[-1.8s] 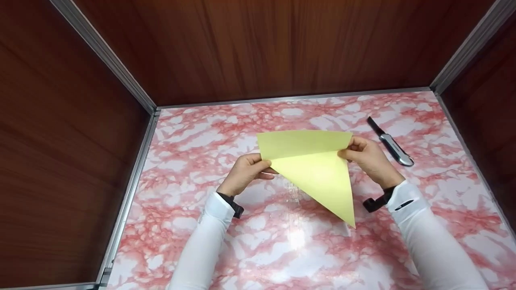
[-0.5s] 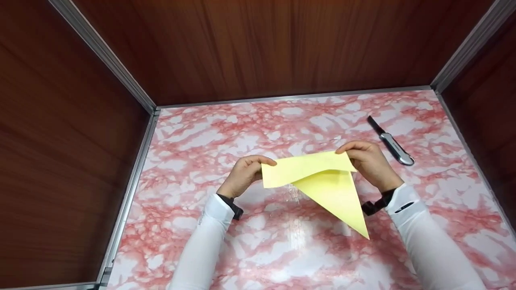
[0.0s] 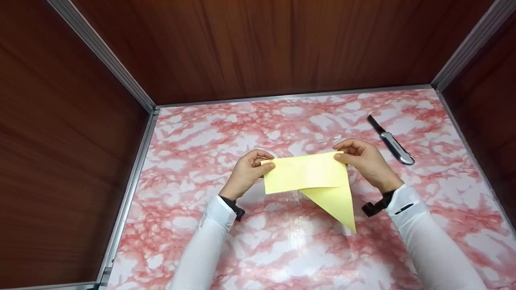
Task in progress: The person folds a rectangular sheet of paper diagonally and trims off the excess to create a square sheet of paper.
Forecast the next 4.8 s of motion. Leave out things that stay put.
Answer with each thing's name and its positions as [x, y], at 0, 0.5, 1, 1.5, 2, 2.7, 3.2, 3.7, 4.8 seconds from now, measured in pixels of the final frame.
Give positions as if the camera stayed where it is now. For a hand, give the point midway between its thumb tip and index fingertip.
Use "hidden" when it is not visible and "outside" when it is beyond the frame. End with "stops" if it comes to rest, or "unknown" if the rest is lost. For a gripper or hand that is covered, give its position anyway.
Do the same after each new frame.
yellow sheet of paper: [316, 178] [308, 173] [308, 172] [308, 173] [307, 170] [308, 170] [305, 172] [303, 174] [300, 168]
left hand: [278, 159] [276, 155] [277, 153] [275, 152] [277, 156] [281, 156] [286, 160] [294, 160] [293, 158]
right hand: [338, 149] [333, 147] [335, 151] [334, 152] [336, 148] [332, 146] [328, 149] [322, 150] [324, 158]

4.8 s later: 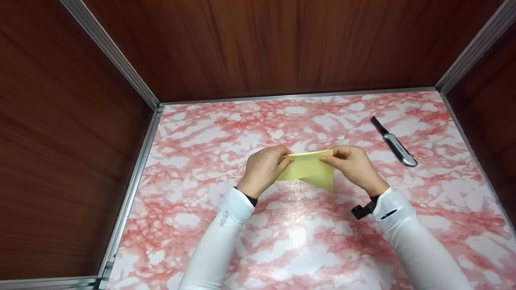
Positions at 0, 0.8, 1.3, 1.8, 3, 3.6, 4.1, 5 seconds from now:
yellow sheet of paper: [303, 167] [303, 165] [264, 168] [259, 169] [300, 166] stops
left hand: [296, 157] [309, 150] [322, 150] [317, 152] [308, 152] stops
right hand: [327, 157] [321, 153] [313, 153] [311, 155] [317, 154] stops

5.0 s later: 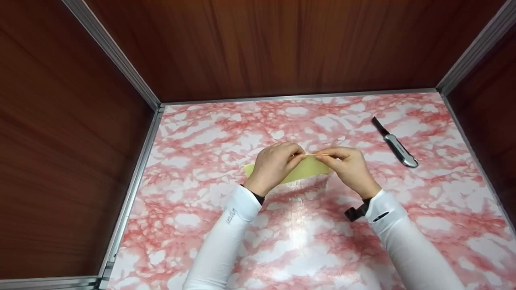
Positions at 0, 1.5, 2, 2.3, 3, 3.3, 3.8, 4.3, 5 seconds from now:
yellow sheet of paper: [302, 168] [304, 163] [304, 162] [304, 162] [306, 162] [306, 162] [309, 161] stops
left hand: [309, 155] [303, 160] [299, 159] [299, 160] [291, 159] [289, 160] [285, 159] [281, 156] [279, 156]
right hand: [320, 153] [325, 152] [329, 151] [329, 151] [336, 149] [337, 150] [341, 148] [345, 147] [347, 146]

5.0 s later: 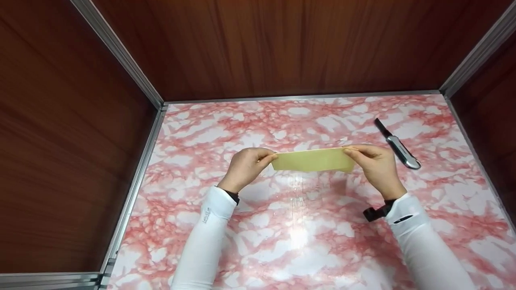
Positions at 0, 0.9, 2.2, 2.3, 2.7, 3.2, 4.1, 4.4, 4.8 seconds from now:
yellow sheet of paper: [313, 160] [313, 160] [312, 161] [312, 161] [308, 162] [311, 166] [308, 170] [306, 167] [309, 165]
left hand: [281, 155] [279, 154] [289, 154] [292, 154] [303, 154] [319, 156] [316, 161] [307, 160] [295, 159]
right hand: [350, 146] [351, 146] [346, 149] [344, 149] [339, 150] [327, 154] [326, 158] [331, 155] [340, 153]

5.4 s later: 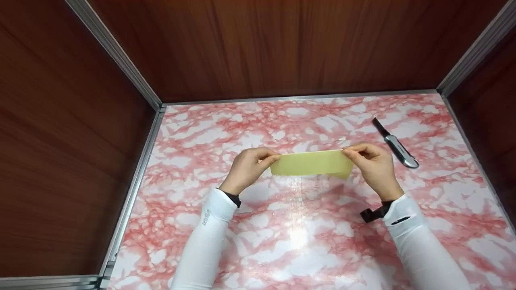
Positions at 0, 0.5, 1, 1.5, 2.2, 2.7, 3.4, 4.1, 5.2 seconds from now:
yellow sheet of paper: [311, 164] [312, 165] [311, 170] [307, 188] [305, 194] [307, 194] [302, 192] [299, 181] [303, 184]
left hand: [283, 155] [278, 151] [273, 153] [272, 163] [275, 169] [309, 199] [304, 191] [304, 184] [303, 186]
right hand: [348, 147] [349, 146] [346, 148] [332, 165] [328, 174] [331, 171] [324, 190] [314, 202] [325, 188]

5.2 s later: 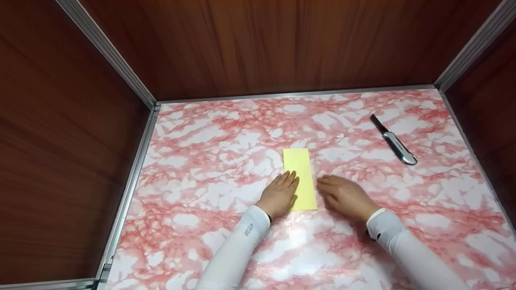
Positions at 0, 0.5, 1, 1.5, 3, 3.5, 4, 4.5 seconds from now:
silver and black utility knife: [394, 143] [394, 143] [391, 143] [369, 150] [347, 175] [347, 174] [346, 175] [345, 179]
right hand: [324, 186] [380, 148] [390, 149] [371, 158] [355, 179] [349, 171] [350, 172] [350, 178]

